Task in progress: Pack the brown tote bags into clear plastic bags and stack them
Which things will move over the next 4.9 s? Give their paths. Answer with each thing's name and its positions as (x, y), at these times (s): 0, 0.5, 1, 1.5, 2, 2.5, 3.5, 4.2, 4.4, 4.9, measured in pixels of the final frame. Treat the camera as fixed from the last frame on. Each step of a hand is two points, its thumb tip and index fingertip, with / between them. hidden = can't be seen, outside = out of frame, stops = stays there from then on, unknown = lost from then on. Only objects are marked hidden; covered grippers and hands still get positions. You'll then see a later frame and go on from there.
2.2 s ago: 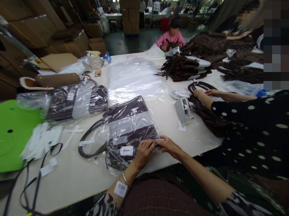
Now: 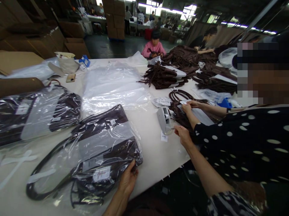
brown tote bag wrapped in clear plastic: (106, 147) (106, 145) (105, 147) (105, 148) (102, 151) (100, 173) (110, 174) (105, 135) (105, 136) (102, 135)
left hand: (135, 162)/(132, 161) (136, 159)/(133, 160) (136, 159)/(134, 160) (134, 161)/(133, 161) (131, 165)/(130, 166) outside (63, 206)/(62, 197) (92, 179)/(92, 189) (100, 173)/(106, 173) (105, 170)/(109, 167)
right hand: (173, 126)/(174, 129) (162, 148)/(162, 150) (138, 162)/(140, 167) (136, 170)/(139, 161) (134, 166)/(138, 160) (139, 155)/(140, 153) unknown

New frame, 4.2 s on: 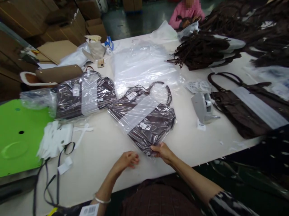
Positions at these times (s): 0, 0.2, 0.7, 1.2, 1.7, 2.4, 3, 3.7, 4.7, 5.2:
left hand: (138, 151)/(138, 158) (144, 148)/(146, 148) (148, 146)/(148, 144) (149, 145)/(150, 144) (147, 141)/(148, 140) (142, 140)/(145, 141) (143, 144)/(143, 145) (153, 153)/(152, 151) (155, 159)/(155, 155) (152, 156)/(150, 151)
right hand: (150, 147)/(151, 143) (149, 148)/(150, 144) (149, 152)/(148, 148) (149, 152)/(149, 146) (158, 147)/(151, 144) (153, 146)/(151, 143) (162, 156)/(159, 153) (154, 157)/(155, 156) (153, 154)/(154, 156) (203, 130)/(200, 130)

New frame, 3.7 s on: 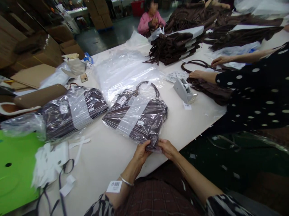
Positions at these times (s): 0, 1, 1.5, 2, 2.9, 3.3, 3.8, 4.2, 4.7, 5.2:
left hand: (152, 140)/(151, 140) (154, 144)/(154, 142) (152, 143)/(150, 141) (156, 140)/(153, 139) (160, 138)/(156, 137) (160, 139)/(157, 137) (159, 141)/(158, 139) (157, 141)/(155, 140) (154, 142)/(153, 141) (154, 145)/(153, 142)
right hand: (154, 143)/(155, 143) (153, 141)/(154, 144) (186, 106)/(184, 108) (190, 89)/(192, 91) (196, 100)/(199, 100) (170, 130)/(172, 133) (158, 138)/(163, 140) (161, 143)/(163, 139) (153, 143)/(154, 136) (149, 141)/(149, 138)

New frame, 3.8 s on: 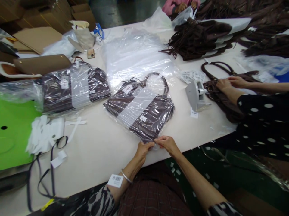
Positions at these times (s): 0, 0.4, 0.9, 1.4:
left hand: (155, 143)/(154, 140) (152, 143)/(151, 140) (150, 143)/(149, 140) (149, 146)/(148, 142)
right hand: (154, 139)/(158, 142) (156, 146)/(159, 142) (148, 143)/(151, 136) (145, 141)/(145, 137)

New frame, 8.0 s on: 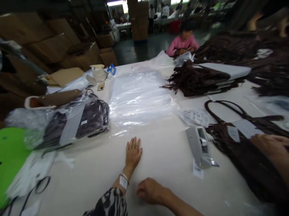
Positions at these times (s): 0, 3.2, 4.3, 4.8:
left hand: (139, 149)/(139, 141) (122, 122)/(123, 122) (119, 119)/(123, 115) (124, 119)/(126, 117)

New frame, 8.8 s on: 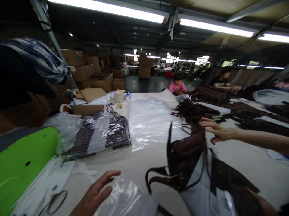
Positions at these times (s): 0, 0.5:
clear plastic bag: (126, 199) (130, 155)

